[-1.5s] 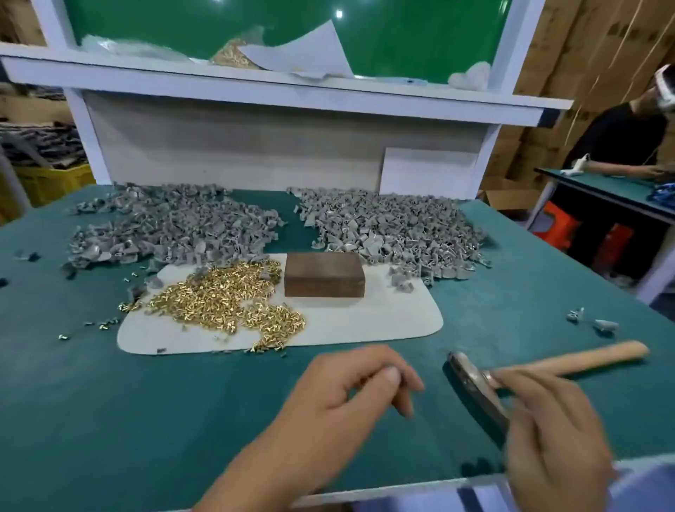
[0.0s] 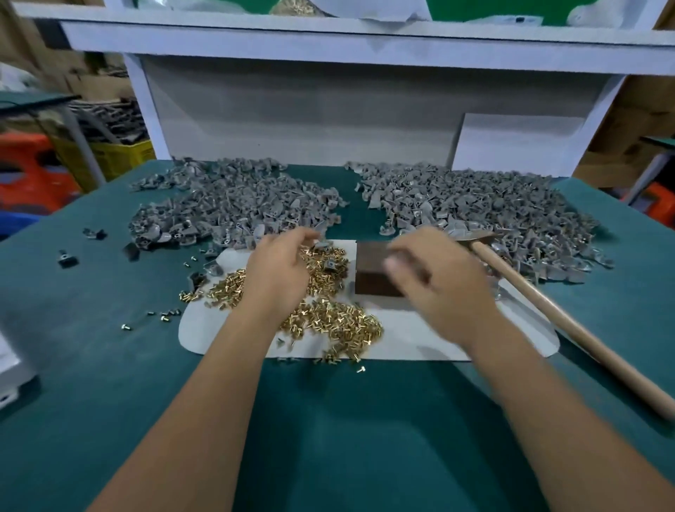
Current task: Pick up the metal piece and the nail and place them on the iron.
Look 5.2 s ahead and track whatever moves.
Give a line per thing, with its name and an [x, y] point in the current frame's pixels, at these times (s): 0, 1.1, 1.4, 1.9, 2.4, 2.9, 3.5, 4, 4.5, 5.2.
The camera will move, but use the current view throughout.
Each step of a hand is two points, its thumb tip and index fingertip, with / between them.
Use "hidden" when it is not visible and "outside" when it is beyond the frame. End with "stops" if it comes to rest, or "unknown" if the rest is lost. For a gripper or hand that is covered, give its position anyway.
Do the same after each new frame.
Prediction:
small grey metal piece: hidden [352, 231] [352, 234] [352, 240] [352, 246] [345, 244] [349, 246] stops
small brass nail: hidden hidden hidden hidden hidden hidden [368, 216] [363, 232] [354, 237] [363, 230]
dark brown iron block: [382, 268] [382, 268] [402, 268] [367, 272] [358, 266] stops
left hand: [290, 257]/[316, 228] [355, 230]/[354, 223] [354, 231]/[351, 229] [359, 238]/[358, 235] [354, 244]/[353, 239] [339, 246]/[347, 236] [340, 241]/[345, 234] [343, 230]/[345, 219] [345, 229]/[351, 233] [282, 210]/[291, 215]
right hand: [389, 257]/[386, 251] [343, 309]/[342, 307] [376, 248]/[376, 244] [355, 254]/[360, 237] [350, 268]/[361, 272] [330, 304]/[331, 306] [369, 221]/[365, 212] [366, 233]/[361, 231] [357, 236]/[351, 234] [367, 230]/[363, 228]

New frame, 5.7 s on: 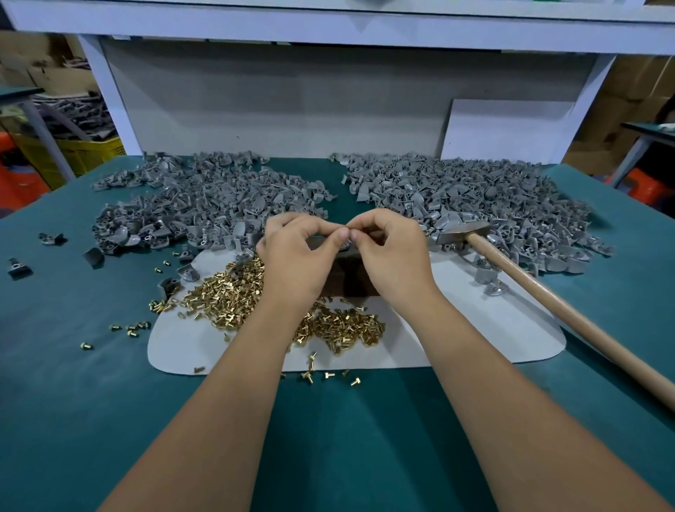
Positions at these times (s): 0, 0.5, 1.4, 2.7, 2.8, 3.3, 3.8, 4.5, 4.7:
small brass nail: [348, 229] [351, 231] [349, 237] [346, 243] [353, 223] [346, 238] [348, 240] stops
left hand: [345, 226]/[348, 222] [297, 217]/[300, 223] [343, 238]/[343, 237] stops
right hand: [351, 231]/[343, 230] [355, 229]/[350, 226] [355, 235]/[350, 235] [349, 233]/[345, 239] [362, 217]/[354, 231] [348, 233]/[345, 240] [349, 239]/[348, 246] [349, 234]/[347, 244] [360, 234]/[354, 223]

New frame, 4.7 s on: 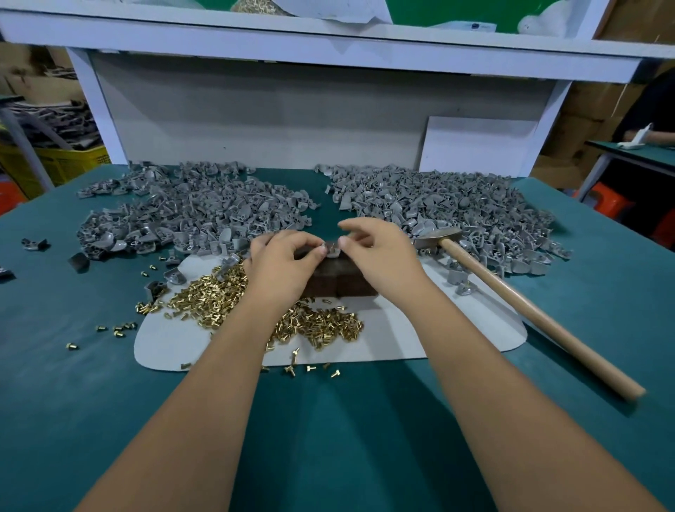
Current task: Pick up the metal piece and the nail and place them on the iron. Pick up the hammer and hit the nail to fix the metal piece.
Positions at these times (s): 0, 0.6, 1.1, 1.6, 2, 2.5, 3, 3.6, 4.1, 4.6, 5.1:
hammer with wooden handle: [522, 307] [523, 303] [498, 279] [435, 275] [410, 285] [417, 265] [429, 253] [437, 270] [436, 275] [426, 266] [445, 274]
right hand: [341, 238]/[335, 227] [477, 274]/[485, 276] [463, 245]/[481, 249] [387, 254]/[405, 239] [386, 249]/[378, 253] [389, 221]/[389, 232] [402, 229]/[396, 189] [391, 239]/[375, 202] [389, 244]/[369, 205] [390, 240]/[375, 198] [417, 239]/[405, 209]

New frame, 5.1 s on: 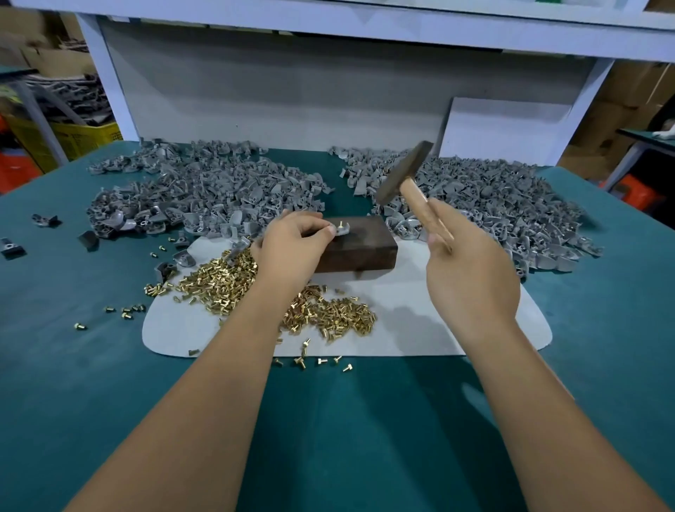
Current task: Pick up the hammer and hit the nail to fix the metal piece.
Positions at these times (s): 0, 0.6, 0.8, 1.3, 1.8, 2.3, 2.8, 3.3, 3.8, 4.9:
hammer with wooden handle: [469, 269] [477, 302] [482, 312] [482, 312] [482, 312] [479, 304] [479, 262] [472, 262] [473, 249] [464, 262]
right hand: [439, 230]/[428, 197] [421, 236]/[422, 233] [351, 224]/[345, 224] [348, 223]/[345, 228] [351, 225]/[346, 231] [438, 251]/[458, 271] [437, 221]/[439, 209] [416, 224]/[404, 177] [415, 210]/[406, 163] [410, 223]/[394, 174]

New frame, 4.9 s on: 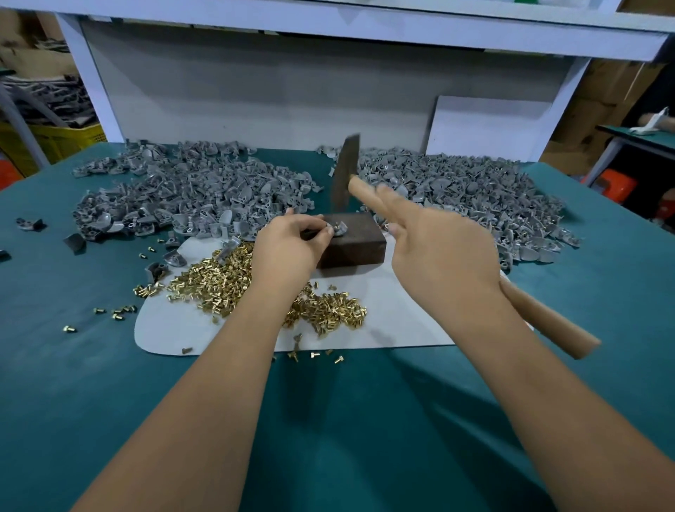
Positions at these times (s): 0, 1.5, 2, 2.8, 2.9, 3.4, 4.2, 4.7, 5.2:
hammer with wooden handle: [448, 253] [464, 304] stops
right hand: [398, 218]/[381, 171] [365, 204]/[371, 234] [340, 210]/[348, 229] [342, 211]/[350, 225] [340, 212]/[352, 222] [354, 211]/[350, 218] [339, 224]/[343, 192] [343, 227]/[335, 210] [341, 225]/[340, 226]

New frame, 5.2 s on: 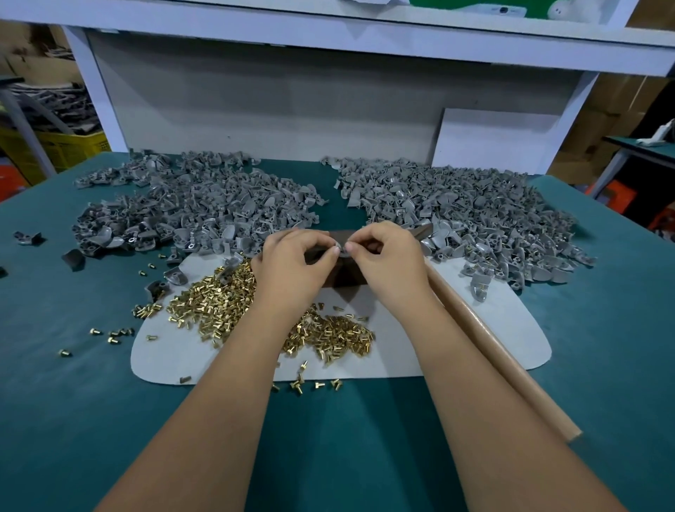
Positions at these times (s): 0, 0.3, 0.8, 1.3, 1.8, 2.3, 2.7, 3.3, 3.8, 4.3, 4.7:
hammer with wooden handle: [477, 330] [477, 330] [477, 330] [476, 318] [485, 282] [484, 291] [477, 288] [473, 305] [482, 312] [479, 327] [479, 327]
small grey metal piece: [344, 251] [343, 251] [342, 252] [346, 249] [349, 250] [349, 249] [349, 249] [349, 250] [357, 242] [359, 245] [361, 247]
small brass nail: [345, 246] [345, 245] [345, 244] [346, 243] [350, 246] [350, 245] [350, 245] [354, 241] [357, 238] [360, 241] [361, 242]
left hand: [337, 243]/[338, 243] [333, 243]/[338, 242] [336, 243]/[340, 243] [335, 240]/[340, 244] [340, 242]/[342, 243] [339, 241]/[339, 244] [340, 241]/[340, 246] [340, 241]/[341, 246] [346, 240]/[354, 247] [349, 241]/[357, 248] [351, 243]/[359, 248]
right hand: [348, 243]/[346, 244] [348, 237]/[347, 245] [347, 240]/[342, 245] [439, 283]/[463, 297] [438, 246]/[433, 224] [424, 255]/[406, 206] [427, 253]/[409, 200] [413, 263]/[392, 212] [444, 264]/[443, 250] [438, 277]/[435, 263] [437, 277]/[431, 268]

